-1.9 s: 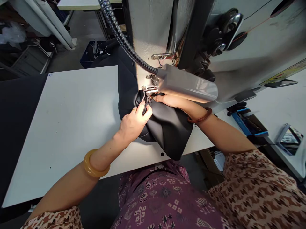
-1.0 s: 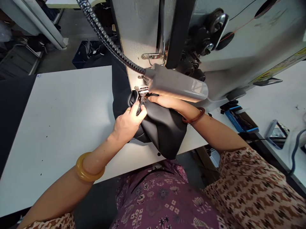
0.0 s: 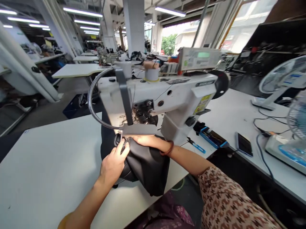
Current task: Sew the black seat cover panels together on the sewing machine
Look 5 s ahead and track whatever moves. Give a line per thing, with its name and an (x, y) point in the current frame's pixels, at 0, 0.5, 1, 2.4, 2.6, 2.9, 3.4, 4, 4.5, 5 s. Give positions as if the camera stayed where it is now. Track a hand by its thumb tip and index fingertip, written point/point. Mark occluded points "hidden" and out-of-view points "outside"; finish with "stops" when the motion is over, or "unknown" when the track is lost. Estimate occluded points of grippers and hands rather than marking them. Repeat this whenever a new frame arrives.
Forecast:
black leather seat cover: (139, 162) (142, 168) (144, 162) (138, 158) (141, 158) (142, 159) (142, 162) (142, 166) (141, 167) (137, 160)
blue thread snips: (197, 146) (197, 146) (197, 146) hidden hidden hidden (147, 133) hidden hidden (184, 149)
left hand: (118, 155)/(127, 145) (141, 141)/(141, 140) (146, 136)/(142, 139) (138, 146)/(141, 142) (138, 145)/(141, 142) (139, 145)/(141, 141) (139, 146)/(142, 141) (140, 147)/(142, 142) (141, 148)/(143, 145) (130, 159)/(134, 146)
right hand: (132, 133)/(128, 133) (143, 160)/(138, 150) (192, 150)/(190, 148) unknown

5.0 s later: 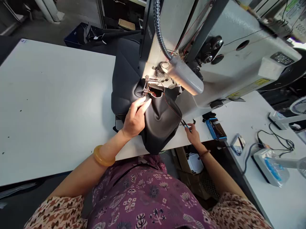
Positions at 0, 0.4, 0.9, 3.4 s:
black leather seat cover: (149, 114) (148, 116) (139, 114) (143, 117)
blue thread snips: (186, 126) (187, 133) stops
left hand: (143, 111)/(150, 99) (138, 125)/(137, 112) (112, 113)/(119, 100) (131, 113)/(138, 110)
right hand: (187, 124)/(187, 125) (183, 114)/(181, 110) (160, 92)/(156, 91) (169, 99)/(165, 93)

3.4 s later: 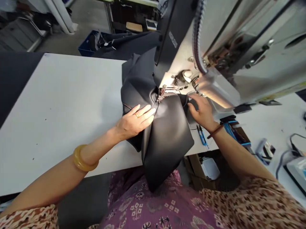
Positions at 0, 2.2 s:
black leather seat cover: (158, 124) (165, 124)
left hand: (147, 121)/(154, 118) (147, 120)/(132, 100)

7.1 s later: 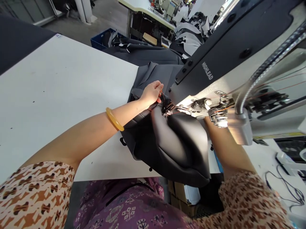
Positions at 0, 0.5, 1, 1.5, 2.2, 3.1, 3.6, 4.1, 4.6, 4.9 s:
black leather seat cover: (165, 137) (166, 137) (162, 134) (164, 133) (170, 134) (169, 137) (168, 133) (166, 129) (174, 129) (171, 130)
blue thread snips: hidden hidden (199, 151) (210, 160) (210, 160) hidden hidden hidden hidden hidden
left hand: (162, 85)/(160, 91) (162, 85)/(160, 92) (130, 95)/(129, 82) (134, 121)/(128, 104) (138, 151)/(163, 132) (154, 140)/(162, 131) (149, 135)/(162, 129) (147, 124)/(162, 118) (157, 141)/(163, 137) (150, 145)/(160, 137)

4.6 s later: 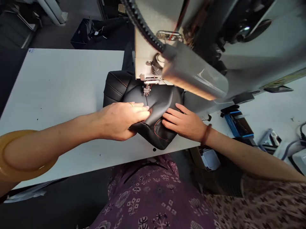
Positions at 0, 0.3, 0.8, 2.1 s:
black leather seat cover: (151, 108) (148, 110) (145, 109) (138, 111)
left hand: (137, 125)/(146, 120) (135, 131)/(145, 120) (137, 128)/(142, 123) (131, 121)/(135, 117)
right hand: (172, 123)/(166, 124) (172, 138)/(171, 141) (158, 129)/(155, 122) (142, 123)/(150, 117)

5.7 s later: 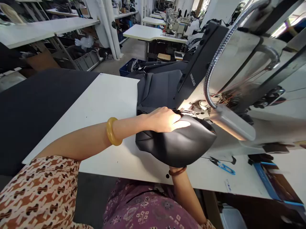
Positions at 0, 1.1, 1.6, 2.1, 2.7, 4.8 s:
black leather seat cover: (170, 134) (175, 136) (173, 130) (171, 135) (170, 137) (155, 128)
left hand: (186, 126)/(172, 126) (173, 132)/(165, 129) (168, 131)/(167, 126) (168, 130)/(174, 125) (170, 129)/(173, 126) (127, 136)/(119, 147)

